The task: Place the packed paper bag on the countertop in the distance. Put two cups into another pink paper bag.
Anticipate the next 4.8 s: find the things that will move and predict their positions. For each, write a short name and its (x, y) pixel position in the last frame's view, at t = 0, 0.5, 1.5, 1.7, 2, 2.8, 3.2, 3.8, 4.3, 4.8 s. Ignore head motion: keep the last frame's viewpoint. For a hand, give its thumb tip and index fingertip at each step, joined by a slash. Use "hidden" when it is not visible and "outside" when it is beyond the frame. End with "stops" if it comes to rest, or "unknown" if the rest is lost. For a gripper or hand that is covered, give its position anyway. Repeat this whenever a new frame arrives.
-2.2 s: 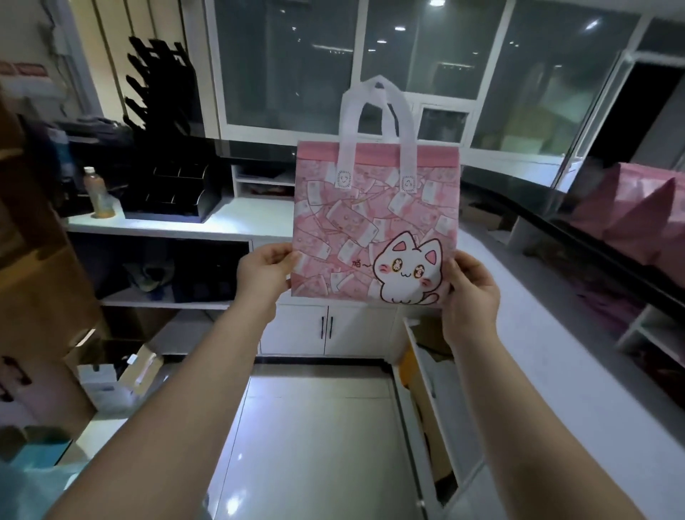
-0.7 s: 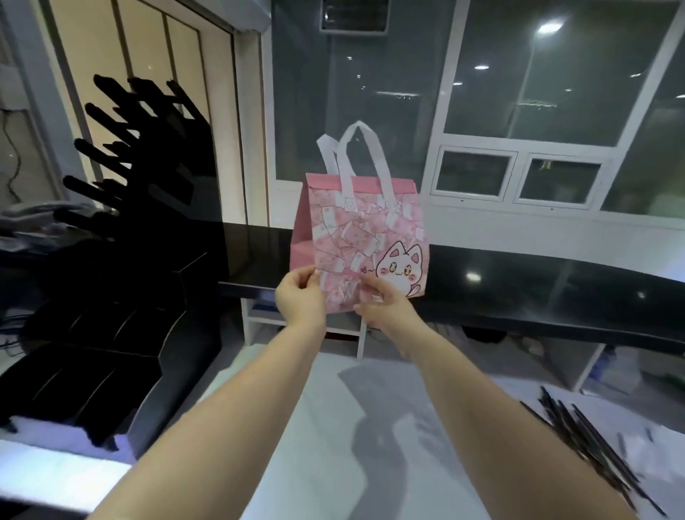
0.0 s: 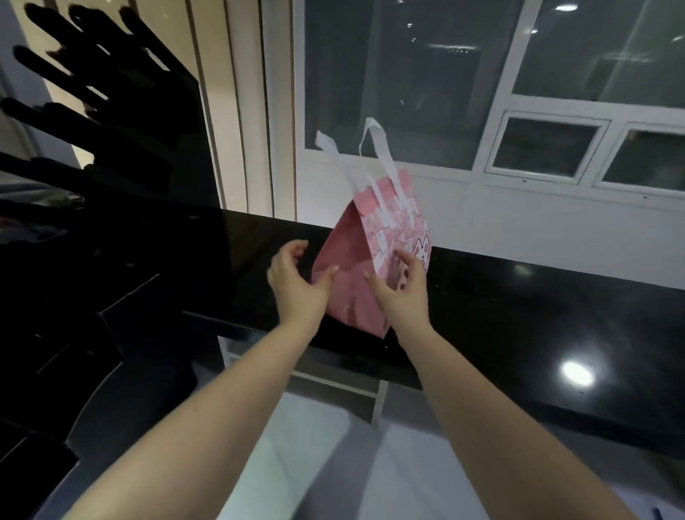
closed pink cat-print bag: (375, 255) (362, 254) (323, 250) (319, 245) (319, 245) hidden hidden hidden hidden hidden
left hand: (337, 270)/(310, 244) (339, 281)/(328, 268) (303, 273)/(298, 257) (355, 268)/(360, 249) (544, 315)/(563, 284) unknown
right hand: (365, 271)/(393, 251) (367, 273)/(388, 263) (358, 288)/(362, 276) (394, 287)/(399, 279) (650, 386)/(666, 364) unknown

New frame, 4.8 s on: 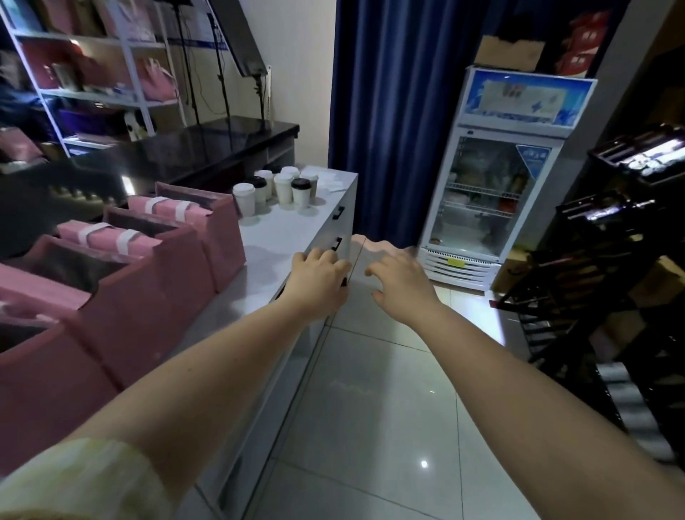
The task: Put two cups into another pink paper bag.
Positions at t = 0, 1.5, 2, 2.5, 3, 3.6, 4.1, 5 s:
open pink cat-print bag: (198, 236) (198, 236) (205, 228) (239, 213) (244, 209) (265, 204) stops
left hand: (346, 287)/(346, 264) (224, 176)/(204, 170) (228, 188)/(223, 201) (237, 202)/(238, 197) (240, 213)/(230, 203) (248, 213)/(246, 206) (290, 240)/(283, 236) (300, 192)/(292, 187)
right hand: (374, 287)/(367, 272) (239, 167)/(228, 161) (213, 197)/(193, 193) (253, 196)/(252, 194) (258, 188)/(250, 179) (286, 188)/(283, 181) (304, 214)/(300, 209) (311, 188)/(304, 177)

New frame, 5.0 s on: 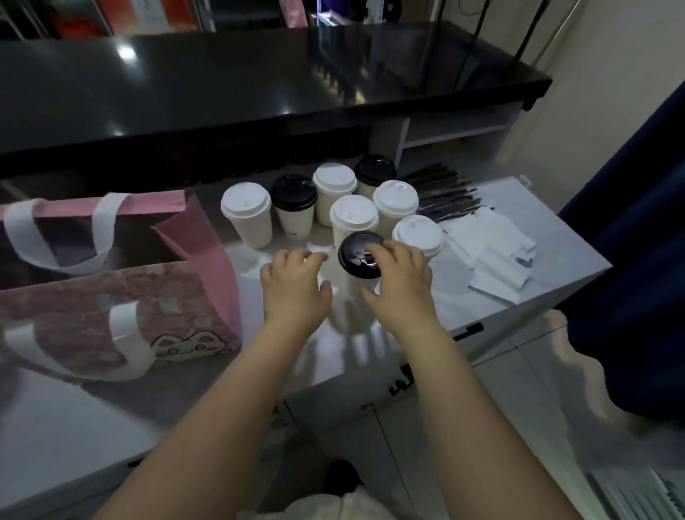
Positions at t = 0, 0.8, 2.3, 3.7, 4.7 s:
open pink cat-print bag: (118, 295) (118, 295) (130, 303) (156, 317) (170, 311)
white cup with black lid: (361, 264) (300, 214) (198, 288) (166, 328) hidden
left hand: (325, 281)/(320, 255) (263, 195)/(269, 164) (11, 345)/(8, 216) (23, 362)/outside (8, 201)/(29, 187)
right hand: (363, 285)/(370, 245) (311, 228)/(295, 171) (110, 312)/(79, 268) (88, 349)/(53, 300) (84, 235)/(56, 207)

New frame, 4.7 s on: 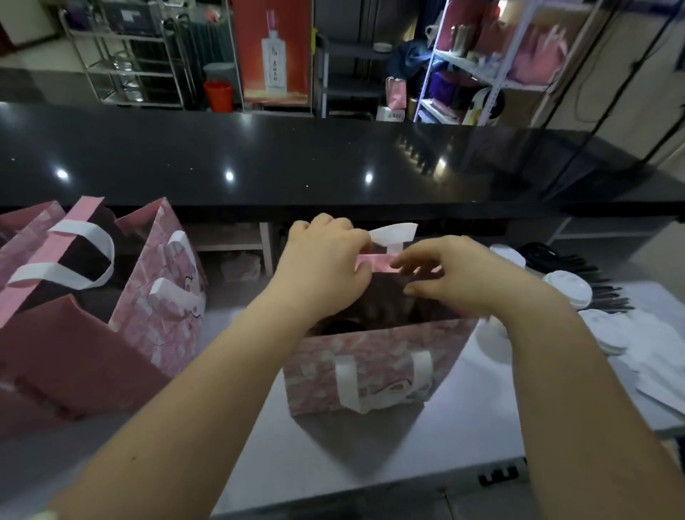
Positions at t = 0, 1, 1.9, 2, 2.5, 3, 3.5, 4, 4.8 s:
brown cup with white lid: (603, 333) (603, 333) (591, 331) (597, 330) (599, 255) (497, 210) (430, 265) (425, 318) (396, 344)
left hand: (370, 258)/(370, 247) (526, 259)/(527, 243) (566, 316)/(576, 293) (567, 314)/(578, 289) (544, 233)/(551, 197) (439, 229)/(434, 187) (370, 326)/(378, 285) (377, 374)/(376, 257) (396, 392)/(377, 260)
right hand: (403, 291)/(387, 266) (552, 268)/(537, 250) (585, 347)/(584, 309) (591, 347)/(586, 306) (594, 269)/(577, 219) (488, 226)/(473, 165) (420, 278)/(404, 207) (422, 335)/(398, 281) (408, 361)/(384, 311)

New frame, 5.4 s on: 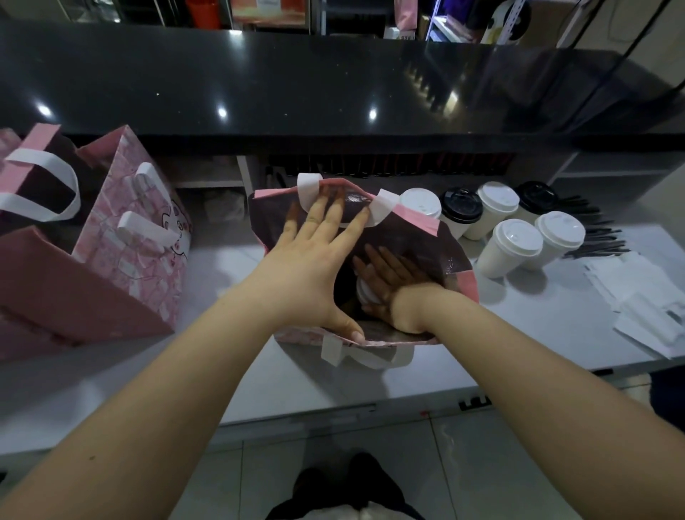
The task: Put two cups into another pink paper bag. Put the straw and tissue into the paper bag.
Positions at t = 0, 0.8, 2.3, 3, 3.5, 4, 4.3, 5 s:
open pink cat-print bag: (362, 281) (346, 274) stops
black wrapped straws: hidden hidden hidden hidden hidden (590, 198) (617, 195) (596, 271)
left hand: (362, 339)/(366, 202) (363, 220)/(372, 194) outside/(683, 314) (598, 235)/(591, 222) (594, 239)/(585, 224) (611, 225)/(603, 209) (625, 221)/(617, 204) (627, 336)/(611, 309)
right hand: (361, 304)/(354, 257) (397, 231)/(385, 214) outside (634, 244)/(622, 236) (585, 230)/(578, 226) (612, 205)/(606, 203) (623, 206)/(626, 208) (606, 280)/(615, 286)

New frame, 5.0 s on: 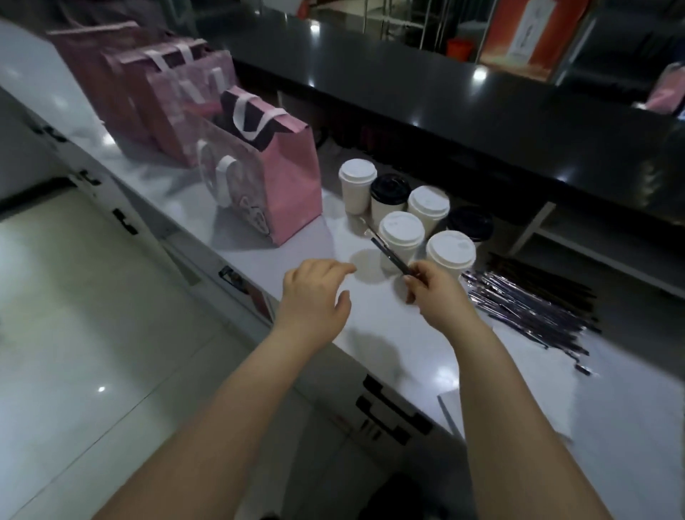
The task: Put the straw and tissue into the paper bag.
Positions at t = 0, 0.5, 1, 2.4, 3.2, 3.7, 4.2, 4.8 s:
black wrapped straws: (394, 257) (547, 254) (539, 283) (217, 246) (212, 52) (233, 88) hidden hidden
left hand: (343, 292)/(350, 266) (504, 265)/(511, 247) (517, 292)/(524, 278) (158, 254)/(173, 231) (186, 91)/(192, 78) (231, 129)/(256, 89) (224, 123)/(248, 74) (230, 89)/(247, 75)
right hand: (406, 277)/(407, 285) (555, 273)/(554, 270) (543, 287)/(539, 287) (206, 237)/(202, 246) (206, 52)/(207, 49) (229, 101)/(227, 87) (262, 134)/(275, 118) (245, 109)/(252, 97)

